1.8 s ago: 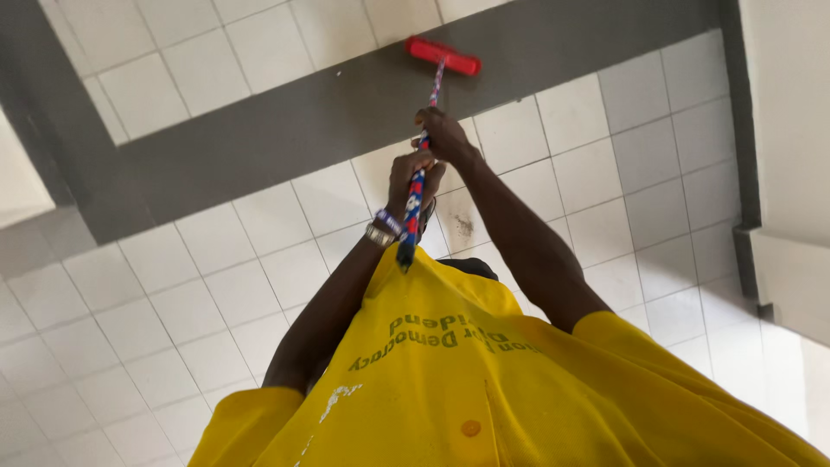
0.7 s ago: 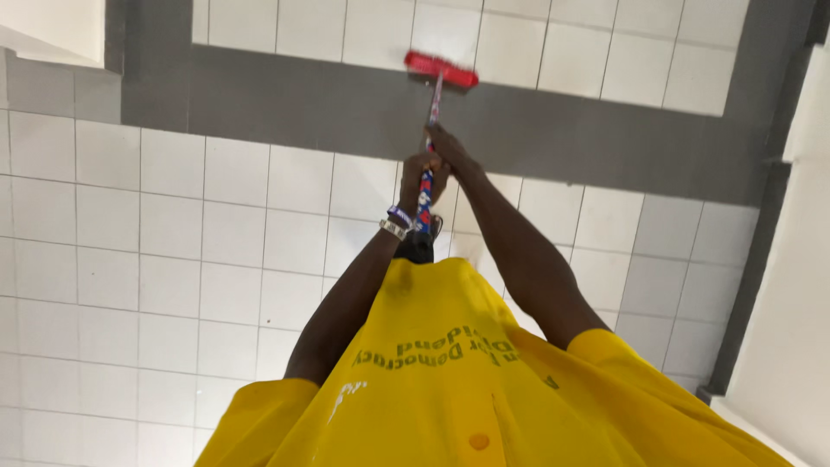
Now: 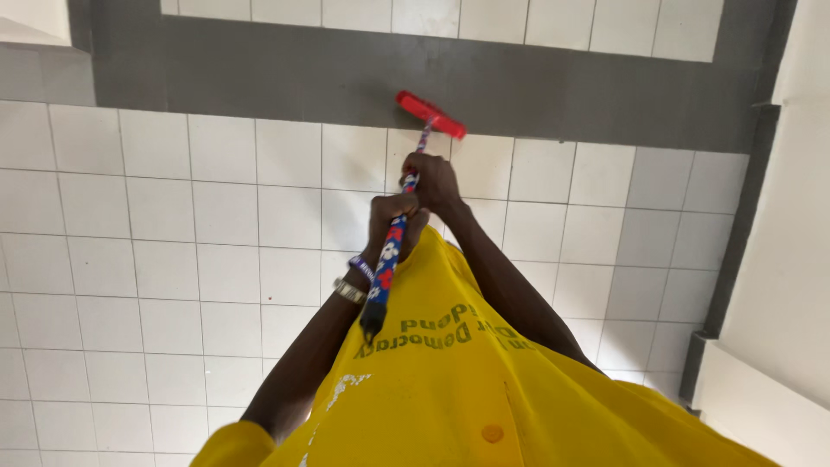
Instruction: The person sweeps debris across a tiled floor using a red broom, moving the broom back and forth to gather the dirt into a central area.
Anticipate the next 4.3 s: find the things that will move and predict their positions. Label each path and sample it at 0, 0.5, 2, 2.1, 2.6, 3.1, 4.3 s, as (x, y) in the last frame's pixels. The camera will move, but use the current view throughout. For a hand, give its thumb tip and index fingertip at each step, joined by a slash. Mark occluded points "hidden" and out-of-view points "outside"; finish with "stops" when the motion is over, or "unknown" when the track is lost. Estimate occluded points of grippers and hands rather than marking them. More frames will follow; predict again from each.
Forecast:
red broom with floral patterned handle: (421, 147) (417, 228) (484, 318) (483, 323) (403, 364) (462, 419) outside
left hand: (424, 211)/(401, 226) (421, 297)/(401, 307) (441, 371)/(428, 359) (443, 370)/(433, 357) (343, 420)/(331, 414) outside outside
right hand: (406, 183)/(409, 175) (396, 247)/(404, 245) (451, 309)/(467, 301) (457, 314)/(472, 303) (368, 349)/(374, 346) (443, 389)/(451, 377) (386, 459)/(389, 453)

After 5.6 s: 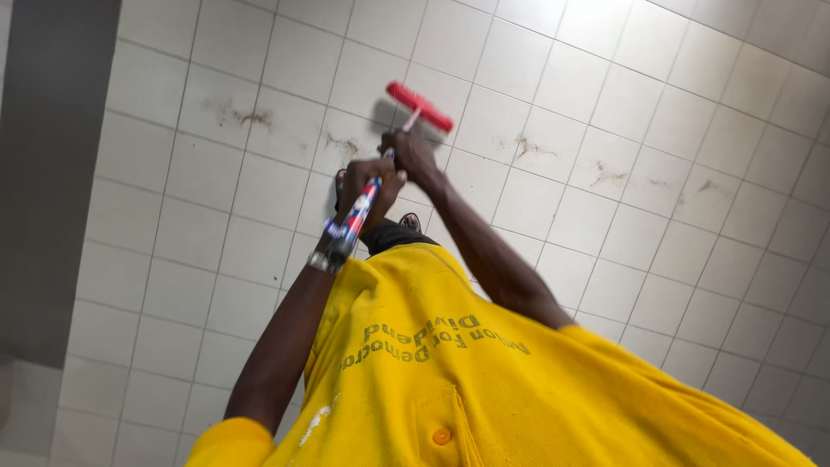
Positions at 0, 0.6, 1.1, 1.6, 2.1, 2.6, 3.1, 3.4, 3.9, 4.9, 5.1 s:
red broom with floral patterned handle: (406, 128) (398, 196) (532, 142) (581, 183) (603, 115) (599, 216) (656, 150) (636, 193) (723, 165) outside outside
left hand: (402, 178)/(384, 192) (419, 239)/(398, 255) (554, 203)/(531, 213) (631, 230)/(612, 239) (654, 167)/(638, 185) (660, 269)/(646, 283) (684, 211)/(673, 214) (686, 250)/(666, 254) (764, 214)/(738, 219) outside outside
right hand: (384, 153)/(383, 149) (386, 219)/(383, 217) (501, 168)/(503, 162) (551, 211)/(544, 208) (558, 153)/(556, 140) (574, 241)/(565, 240) (622, 176)/(623, 159) (612, 211)/(603, 203) (671, 177)/(662, 173) (772, 188)/(773, 186) (759, 201)/(760, 192)

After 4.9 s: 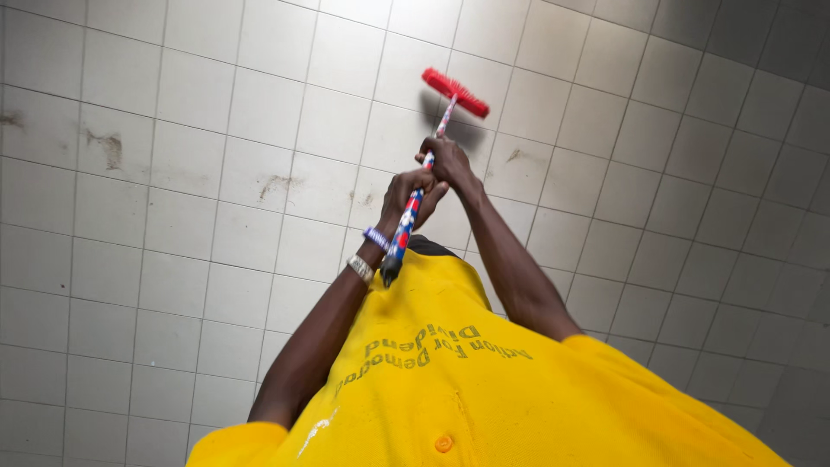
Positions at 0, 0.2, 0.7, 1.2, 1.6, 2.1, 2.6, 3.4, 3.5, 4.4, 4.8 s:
red broom with floral patterned handle: (441, 131) (453, 142) (467, 215) (528, 206) (538, 273) (600, 225) (619, 281) (711, 278) (723, 284) (726, 331) (799, 302)
left hand: (449, 186)/(425, 198) (461, 190)/(438, 201) (492, 290)/(467, 296) (538, 256)/(522, 258) (557, 353)/(539, 356) (602, 269)/(589, 269) (620, 346)/(610, 351) (729, 346)/(722, 350) (752, 357)/(747, 361) (767, 377)/(761, 372) (788, 354)/(786, 349)
right hand: (416, 157)/(425, 154) (433, 172)/(436, 162) (446, 236)/(448, 231) (515, 204)/(505, 202) (506, 290)/(507, 281) (581, 220)/(571, 214) (559, 278)/(565, 281) (646, 294)/(649, 288) (657, 297)/(660, 296) (677, 326)/(675, 319) (731, 304)/(736, 294)

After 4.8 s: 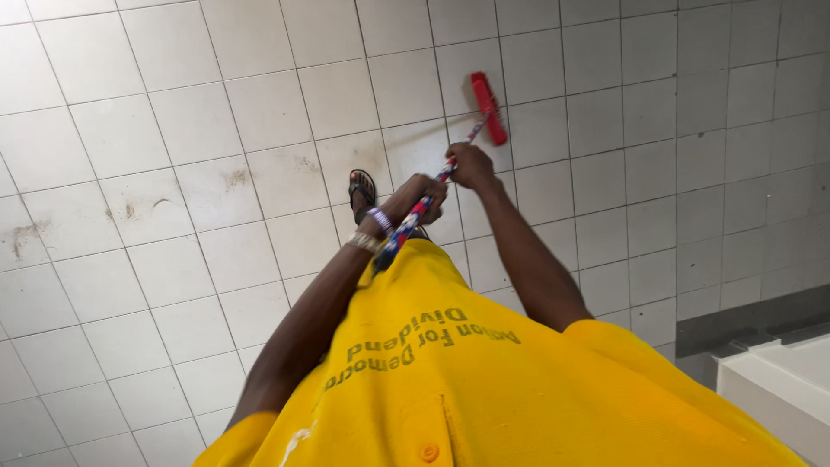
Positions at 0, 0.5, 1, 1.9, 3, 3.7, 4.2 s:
red broom with floral patterned handle: (469, 140) (451, 211) (584, 220) (782, 130) (746, 95) (777, 134) (697, 186)
left hand: (437, 210)/(424, 205) (439, 280)/(426, 283) (573, 300)/(561, 294) (775, 176)/(766, 168) (768, 132)/(757, 134) (817, 189)/(805, 186) (733, 235)/(722, 230)
right hand: (447, 172)/(450, 158) (413, 237)/(422, 231) (542, 231)/(548, 230) (714, 150)/(731, 137) (682, 135)/(690, 108) (708, 164)/(710, 162) (625, 209)/(626, 203)

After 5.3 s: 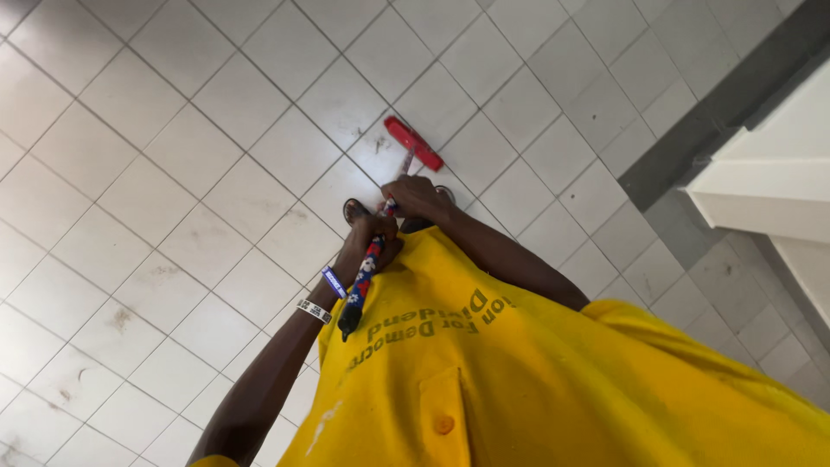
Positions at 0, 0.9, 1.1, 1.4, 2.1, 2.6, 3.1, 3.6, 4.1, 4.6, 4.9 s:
red broom with floral patterned handle: (405, 171) (532, 179) (537, 162) (506, 141) (404, 182) (362, 275) (313, 140) (303, 253) (240, 214) (249, 349) (161, 275)
left hand: (400, 246)/(385, 246) (548, 240)/(535, 243) (565, 241)/(553, 245) (542, 215)/(525, 219) (436, 249)/(419, 259) (363, 304)/(351, 309) (337, 179)/(336, 199) (329, 300)/(322, 315) (278, 260)/(269, 280) (207, 396)/(194, 410) (193, 332)/(186, 350)
right hand: (385, 211)/(395, 202) (493, 220)/(499, 212) (506, 205)/(506, 195) (481, 181)/(479, 164) (411, 200)/(408, 193) (363, 250)/(362, 248) (331, 172)/(313, 146) (331, 270)/(324, 266) (280, 227)/(278, 218) (264, 305)/(260, 307) (213, 268)/(205, 259)

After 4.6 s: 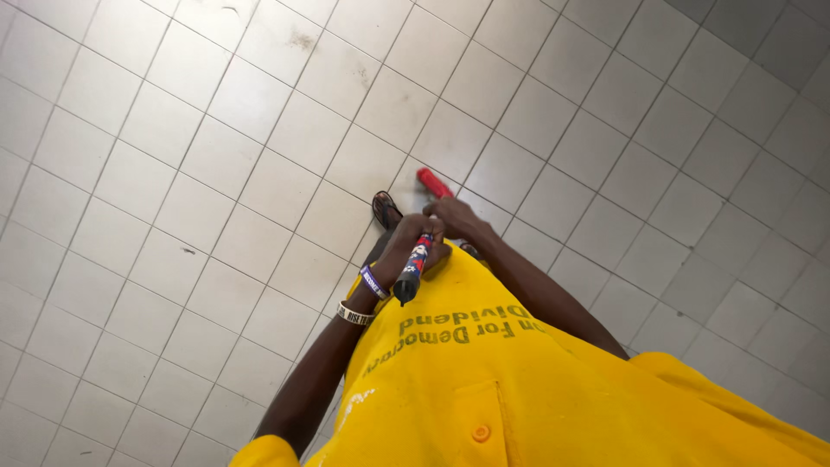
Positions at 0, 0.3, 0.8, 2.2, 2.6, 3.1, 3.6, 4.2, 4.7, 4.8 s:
red broom with floral patterned handle: (427, 236) (472, 138) (376, 166) (309, 7) (247, 59) outside outside outside outside outside
left hand: (446, 247)/(432, 240) (458, 195)/(441, 193) (367, 205)/(356, 197) (282, 52)/(262, 54) (203, 59)/(180, 60) outside outside outside outside outside
right hand: (430, 217)/(425, 212) (457, 164)/(461, 154) (383, 186)/(382, 175) (322, 58)/(319, 36) (272, 97)/(271, 80) (248, 15)/outside (157, 22)/(160, 18) outside outside outside

